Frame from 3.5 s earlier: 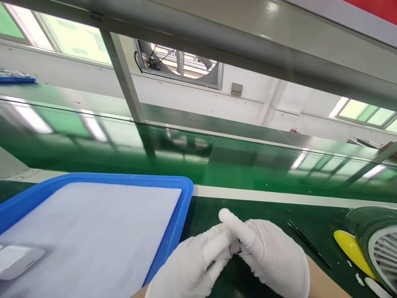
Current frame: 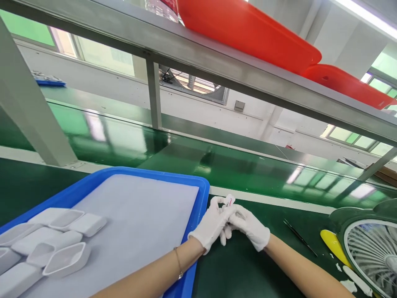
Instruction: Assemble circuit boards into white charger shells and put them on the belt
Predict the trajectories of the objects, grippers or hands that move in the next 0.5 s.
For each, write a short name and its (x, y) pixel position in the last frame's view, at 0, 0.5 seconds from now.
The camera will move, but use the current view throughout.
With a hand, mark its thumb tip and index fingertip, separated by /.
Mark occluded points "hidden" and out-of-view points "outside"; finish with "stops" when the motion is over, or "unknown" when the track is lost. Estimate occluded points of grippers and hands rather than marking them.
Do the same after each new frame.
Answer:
left hand: (238, 201)/(229, 203) (237, 194)/(238, 211)
right hand: (229, 216)/(225, 218) (229, 203)/(238, 219)

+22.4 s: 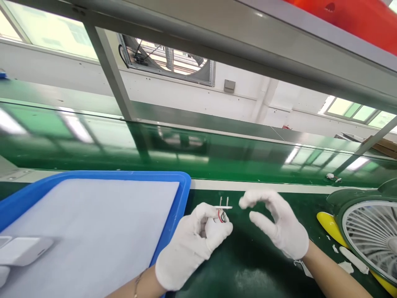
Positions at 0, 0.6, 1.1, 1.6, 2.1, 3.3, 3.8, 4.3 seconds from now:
white charger shell: hidden (195, 225) (193, 233) (238, 170) (194, 172) stops
small circuit board with white plug cap: hidden (191, 211) (188, 217) (237, 162) (191, 163) stops
small circuit board with white plug cap: (332, 177) (332, 177) (332, 177) (332, 177) (332, 177) (294, 167) hidden hidden
right hand: (245, 223)/(243, 198) (210, 229)/(213, 213) (209, 229)/(212, 211) (233, 162)/(235, 158) (267, 162)/(270, 159) (292, 159)/(291, 155) (270, 186)/(258, 182) (263, 229)/(251, 205)

